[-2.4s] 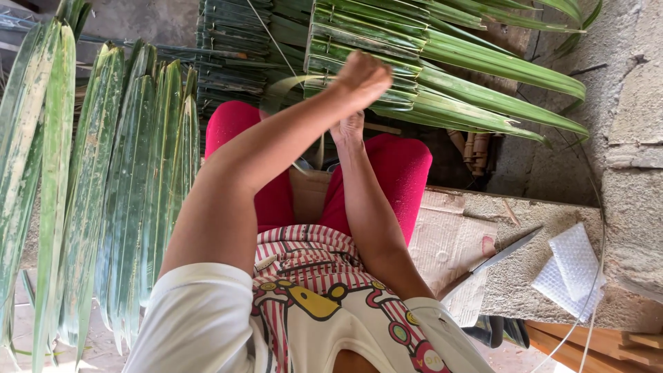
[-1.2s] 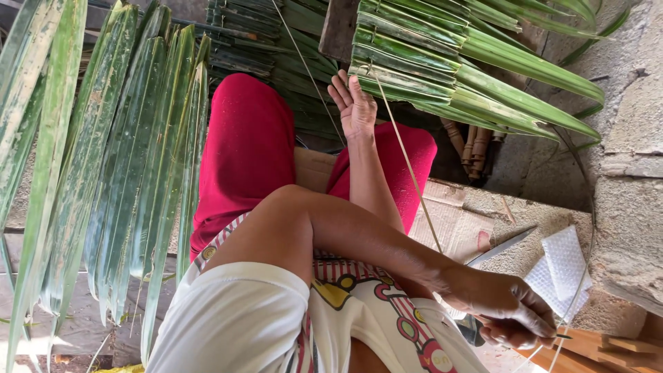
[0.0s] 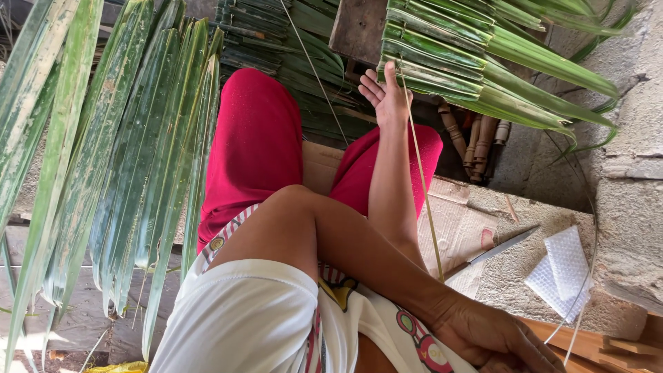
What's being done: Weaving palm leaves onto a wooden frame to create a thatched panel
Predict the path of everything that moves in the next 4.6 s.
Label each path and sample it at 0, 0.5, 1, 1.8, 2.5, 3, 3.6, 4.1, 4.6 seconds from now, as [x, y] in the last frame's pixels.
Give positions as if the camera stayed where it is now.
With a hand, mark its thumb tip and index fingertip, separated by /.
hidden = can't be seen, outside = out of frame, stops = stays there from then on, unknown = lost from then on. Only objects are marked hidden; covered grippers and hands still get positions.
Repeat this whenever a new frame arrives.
stitched palm-leaf thatch panel: [477, 57] [477, 55] [475, 58] [469, 73] [463, 73] [470, 61] [472, 62] [476, 67] [469, 72]
thin pale binding strip: [425, 192] hidden hidden [371, 170] [366, 190] [374, 177] [374, 171] [384, 153] [395, 91]
right hand: [389, 66]/[383, 75] [420, 94]/[415, 82] [401, 84]/[405, 88] [394, 91]/[397, 92] [392, 88]/[395, 92] [397, 88]/[395, 89] [398, 90]/[398, 92] [396, 98]/[401, 104] [392, 97]/[399, 102]

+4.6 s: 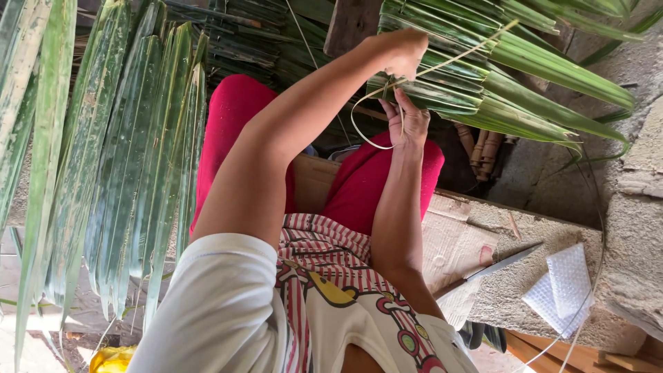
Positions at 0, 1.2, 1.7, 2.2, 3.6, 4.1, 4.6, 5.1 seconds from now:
thin pale binding strip: [399, 83] [443, 25] [436, 29] [455, 11] [497, 47] [512, 49] [490, 52] [501, 45]
left hand: [419, 52]/[394, 64] [410, 52]/[422, 34] [392, 70]/[387, 58] [420, 34]/[435, 21] [436, 42]/[425, 52] [408, 73]/[399, 66] [391, 83]/[390, 83] [409, 58]/[405, 59]
right hand: [396, 90]/[403, 96] [391, 88]/[397, 94] [389, 88]/[395, 94] [399, 83]/[401, 86] [395, 90]/[389, 87] [380, 99]/[384, 92] [376, 106]/[374, 88] [381, 103]/[388, 105]

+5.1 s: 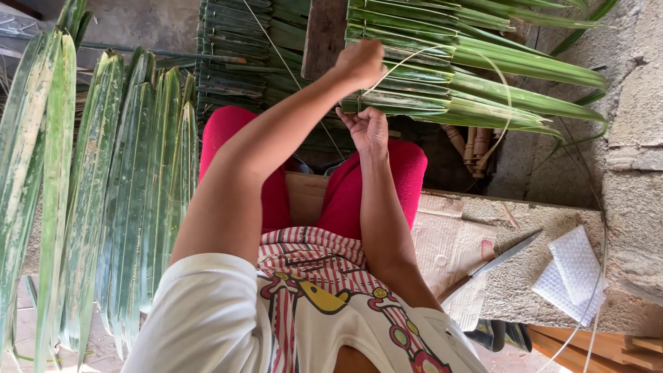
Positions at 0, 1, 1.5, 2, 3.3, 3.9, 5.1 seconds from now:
stitched palm-leaf thatch panel: [448, 62] [448, 63] [445, 58] [441, 53] [400, 18] [305, 8] [244, 66]
thin pale binding strip: [461, 48] [385, 25] [368, 58] hidden hidden hidden hidden
left hand: [380, 71]/[376, 72] [363, 96]/[363, 93] [353, 90]/[354, 101] [333, 155]/[334, 164] [309, 1]/[295, 16] [217, 10]/[209, 24] [217, 46]/[213, 34]
right hand: [360, 115]/[367, 116] [361, 97]/[378, 120] [364, 98]/[367, 101] [355, 93]/[347, 95] [283, 98]/[273, 112] [198, 103]/[205, 111] [285, 145]/[283, 136]

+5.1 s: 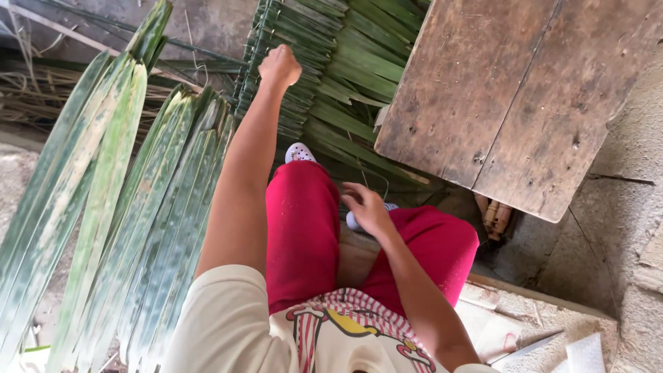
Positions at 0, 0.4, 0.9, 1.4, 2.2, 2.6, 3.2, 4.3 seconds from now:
stitched palm-leaf thatch panel: [331, 67] [331, 67] [331, 67] [331, 67] [331, 67] [331, 67] [331, 67] [325, 35]
stack of loose palm leaves: [114, 218] [114, 218] [142, 231] [130, 246] [77, 224] [63, 230] [67, 245] [106, 181]
left hand: [287, 71]/[284, 55] [313, 144]/[314, 123] [233, 264]/[183, 256] [247, 196]/[186, 189] [184, 160]/[194, 135] [205, 170]/[160, 143] [160, 223]/[142, 201] [251, 102]/[241, 99]
right hand: [344, 195]/[341, 183] [393, 186]/[392, 175] [370, 184]/[365, 176] [381, 182]/[379, 174] [399, 184]/[399, 178] [398, 183]/[398, 178] [404, 183]/[403, 178] [439, 72]/[449, 42]

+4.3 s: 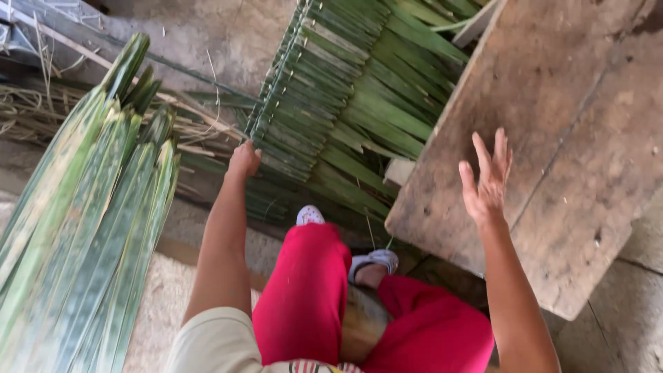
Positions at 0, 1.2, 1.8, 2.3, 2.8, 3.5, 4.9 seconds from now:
stitched palm-leaf thatch panel: [347, 88] [395, 55] [383, 74] stops
long green bamboo stick: [161, 62] [161, 62] [172, 89] [168, 87] [211, 93] [305, 294] [508, 314]
left hand: [265, 146]/[255, 140] [294, 142]/[290, 157] [284, 150]/[282, 154] [306, 171]/[306, 171] [403, 205]/[403, 197] outside [390, 290]/[395, 287]
right hand: [461, 161]/[474, 134] [455, 172]/[481, 135] [457, 171]/[485, 136] [457, 170]/[485, 136] [474, 163]/[485, 138] [431, 254]/[406, 244] outside

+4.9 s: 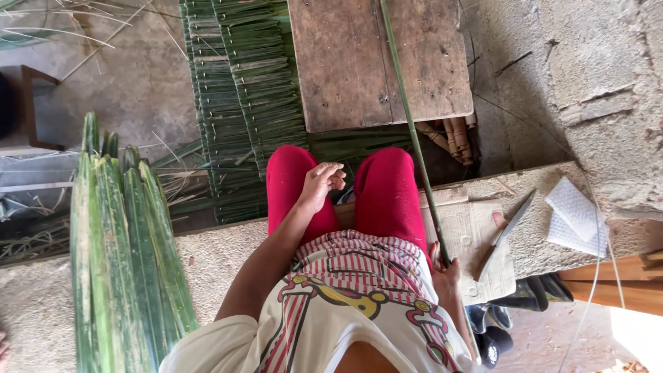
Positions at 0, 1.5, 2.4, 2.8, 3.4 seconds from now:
long green bamboo stick: [411, 124] [424, 142] [424, 142] [424, 142] [403, 110]
long steel knife: [506, 233] [512, 230] [485, 160] [351, 114] [303, 138]
left hand: [337, 165]/[342, 164] [317, 158]/[326, 159] [340, 170]/[345, 168] [373, 166]/[373, 164] [304, 158]/[309, 159]
right hand: [457, 251]/[442, 247] [482, 247]/[503, 252] [460, 206]/[471, 205] [365, 184]/[371, 171] [406, 148]/[413, 143]

